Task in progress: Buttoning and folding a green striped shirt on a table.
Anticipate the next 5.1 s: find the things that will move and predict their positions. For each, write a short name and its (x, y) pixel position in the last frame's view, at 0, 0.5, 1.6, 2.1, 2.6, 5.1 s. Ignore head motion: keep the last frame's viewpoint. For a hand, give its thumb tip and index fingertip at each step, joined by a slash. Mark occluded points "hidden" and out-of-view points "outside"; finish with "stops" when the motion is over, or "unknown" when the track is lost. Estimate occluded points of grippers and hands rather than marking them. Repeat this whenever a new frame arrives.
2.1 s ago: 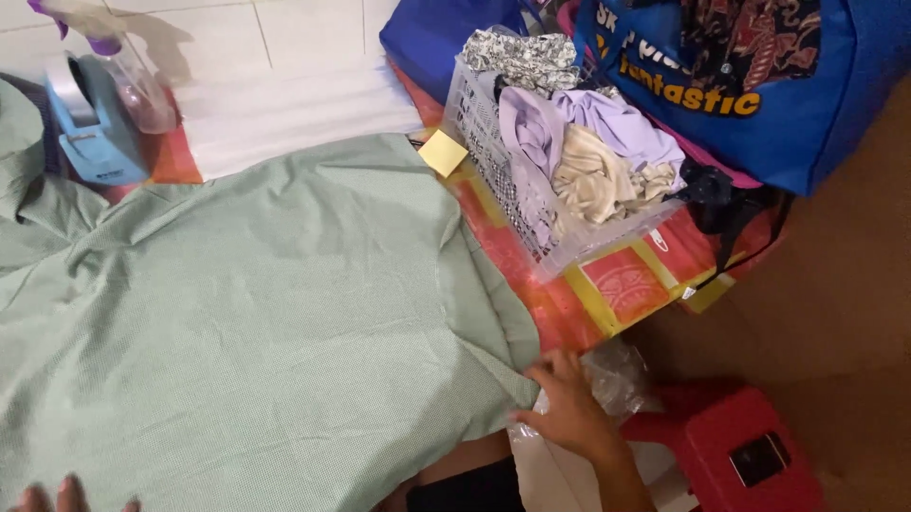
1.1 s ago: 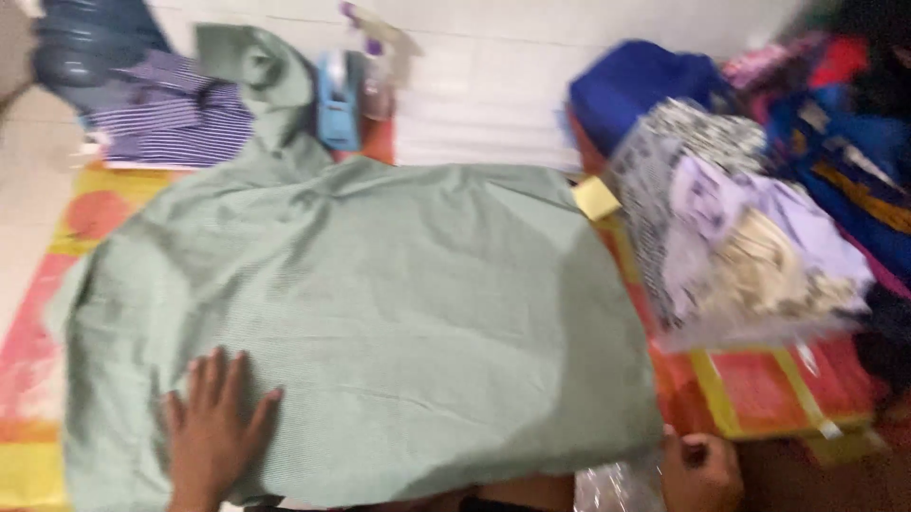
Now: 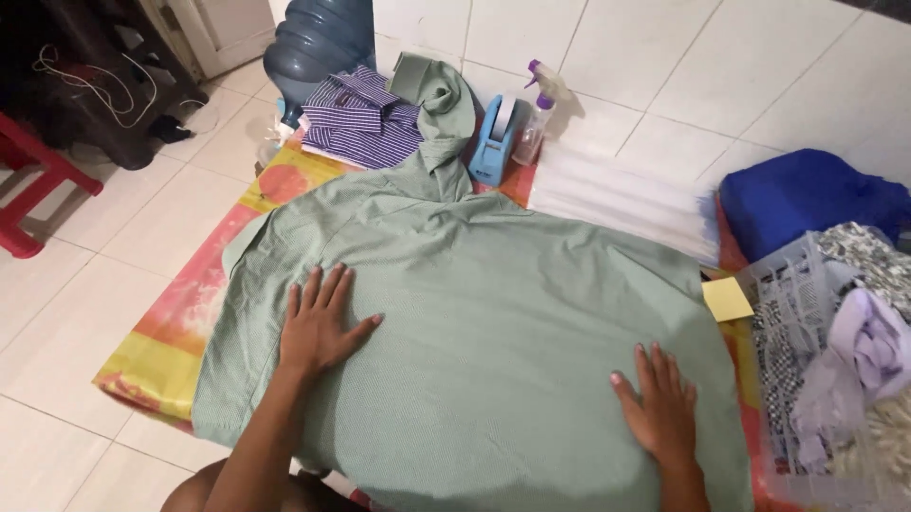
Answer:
green striped long-sleeved shirt: (463, 348) (463, 348) (463, 348) (463, 348) (463, 348) (481, 335)
left hand: (378, 318)/(349, 270) (414, 403)/(405, 354) (338, 352)/(312, 315) (412, 437)/(406, 385) (318, 400)/(311, 396) (233, 378)/(244, 337)
right hand: (615, 376)/(640, 348) (540, 437)/(559, 389) (646, 442)/(670, 411) (541, 487)/(566, 441) outside/(689, 491) (734, 449)/(744, 441)

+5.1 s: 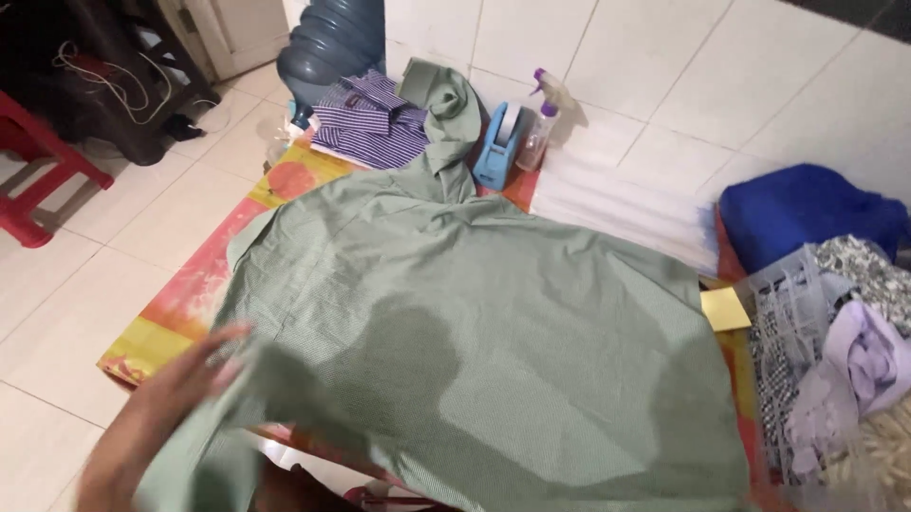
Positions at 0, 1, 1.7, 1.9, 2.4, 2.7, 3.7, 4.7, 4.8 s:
green striped long-sleeved shirt: (477, 341) (464, 315) (454, 319) (467, 323) (473, 318) (479, 319) (446, 302) (464, 293) (460, 291)
left hand: (233, 374)/(245, 335) (235, 315)/(219, 318) (318, 310)/(312, 309) (325, 278)/(317, 282) (236, 297)/(240, 288) (240, 323)/(231, 324) unknown
right hand: (725, 463)/(735, 456) (723, 460)/(728, 466) (657, 414)/(660, 410) (677, 395)/(680, 393) (685, 417)/(716, 394) (682, 421)/(725, 432) (713, 411)/(727, 400) (675, 444)/(668, 437) (738, 447)/(729, 454)

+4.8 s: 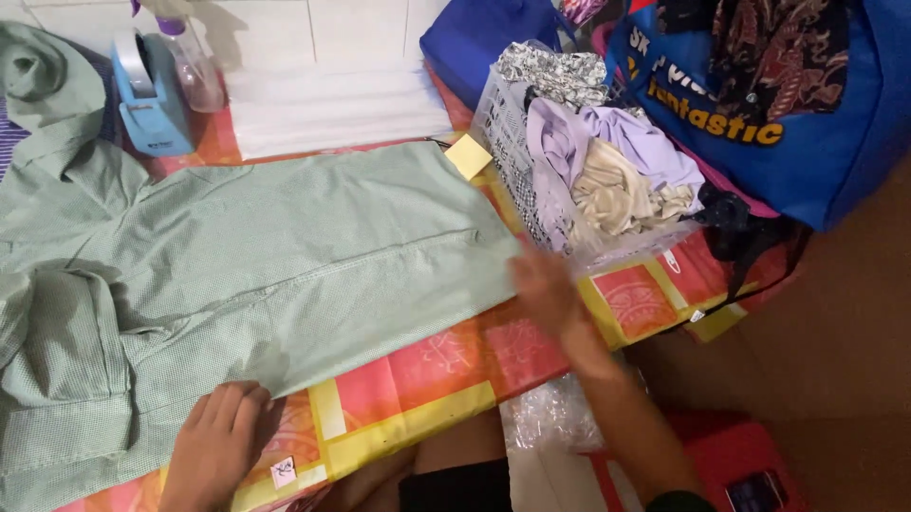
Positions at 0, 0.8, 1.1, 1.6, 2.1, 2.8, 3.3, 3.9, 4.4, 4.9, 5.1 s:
green striped long-sleeved shirt: (192, 299) (198, 308) (198, 308) (198, 308) (198, 308) (198, 308) (199, 316) (227, 305) stops
left hand: (275, 409)/(261, 394) (364, 352)/(343, 307) (364, 348)/(341, 304) (371, 352)/(343, 305) (243, 389)/(226, 355) outside outside (188, 402)/(157, 359) (197, 400)/(158, 357) (258, 355)/(201, 329) (244, 360)/(178, 339)
right hand: (515, 267)/(513, 275) (357, 347)/(357, 298) (467, 276)/(479, 241) (363, 335)/(354, 305) (466, 281)/(474, 247) outside (145, 274)/(138, 264) (157, 409)/(116, 376) (382, 299)/(386, 259) (405, 294)/(421, 256) (406, 295)/(422, 257)

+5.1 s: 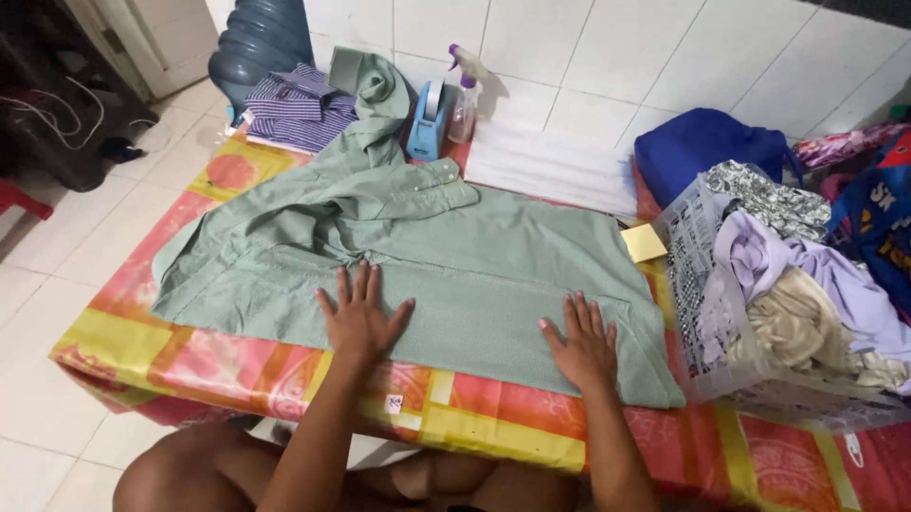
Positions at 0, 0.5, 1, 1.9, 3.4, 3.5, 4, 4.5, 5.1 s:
right hand: (542, 319)/(567, 299) (545, 323)/(570, 302) (543, 317)/(569, 297) (540, 322)/(566, 298) (544, 327)/(569, 296) (544, 327)/(568, 295) (543, 329)/(567, 295) (543, 328)/(568, 295) (593, 337)/(621, 310)

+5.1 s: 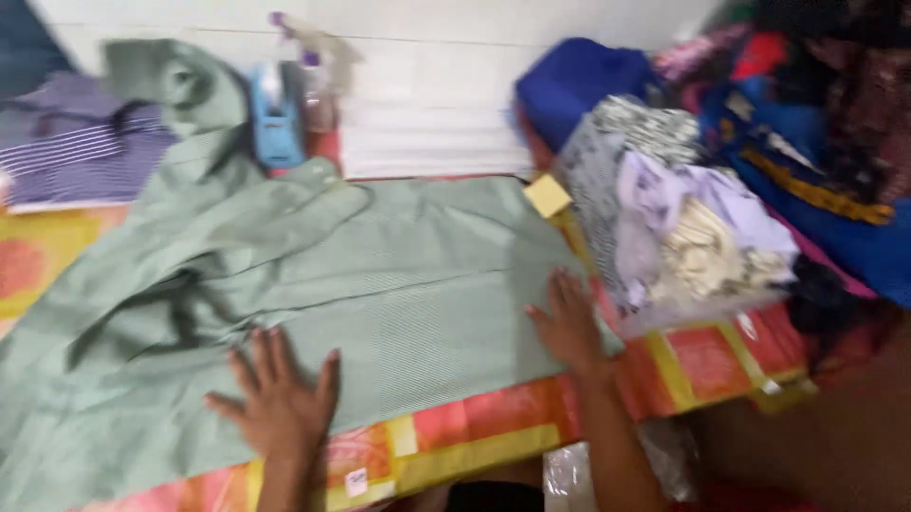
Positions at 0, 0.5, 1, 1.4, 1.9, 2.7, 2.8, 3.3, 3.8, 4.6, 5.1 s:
green striped long-sleeved shirt: (292, 306) (292, 306) (292, 306) (292, 306) (292, 306) (292, 306) (301, 330) (302, 338) (312, 334) (258, 361) (233, 381)
left hand: (334, 355)/(274, 331) (336, 354)/(274, 329) (334, 356)/(274, 333) (359, 353)/(337, 310) (104, 487)/(54, 443) outside/(11, 488) outside/(11, 490) outside/(12, 492) outside/(16, 494) outside/(18, 490) outside/(24, 490)
right hand: (527, 314)/(545, 279) (361, 417)/(352, 357) (485, 342)/(487, 301) (485, 336)/(490, 294) (489, 332)/(493, 290) (320, 221)/(293, 204) (321, 215)/(304, 209) (340, 226)/(313, 195) (320, 157)/(316, 139) (442, 162)/(439, 133) (554, 176)/(528, 171)

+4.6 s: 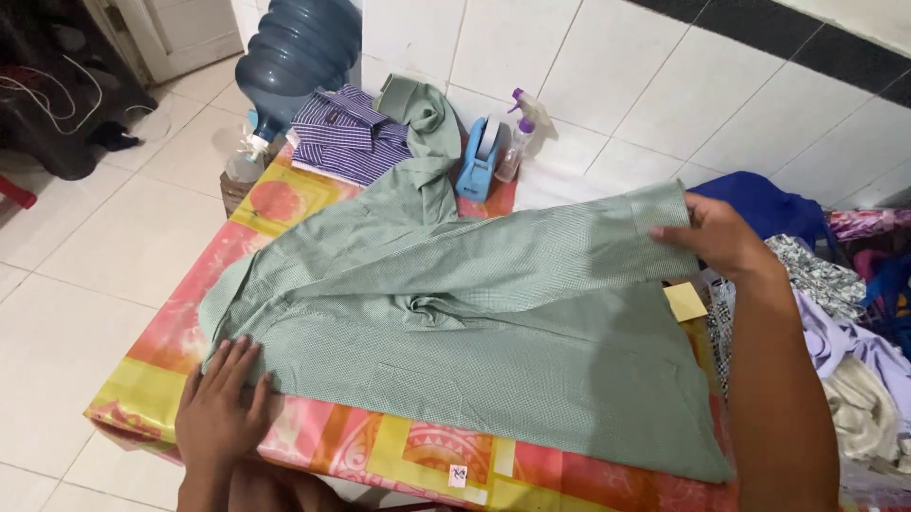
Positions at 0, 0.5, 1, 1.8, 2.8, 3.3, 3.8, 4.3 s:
left hand: (266, 377)/(258, 346) (267, 378)/(259, 348) (267, 376)/(257, 350) (395, 346)/(383, 308) (339, 352)/(306, 317) (439, 381)/(426, 330) (364, 377)/(333, 333) (421, 365)/(402, 319)
right hand: (651, 229)/(651, 207) (783, 268)/(745, 259) (676, 398)/(661, 389) (480, 338)/(485, 312) (511, 339)/(517, 304) (516, 387)/(523, 344) (620, 397)/(629, 359) (579, 373)/(593, 338)

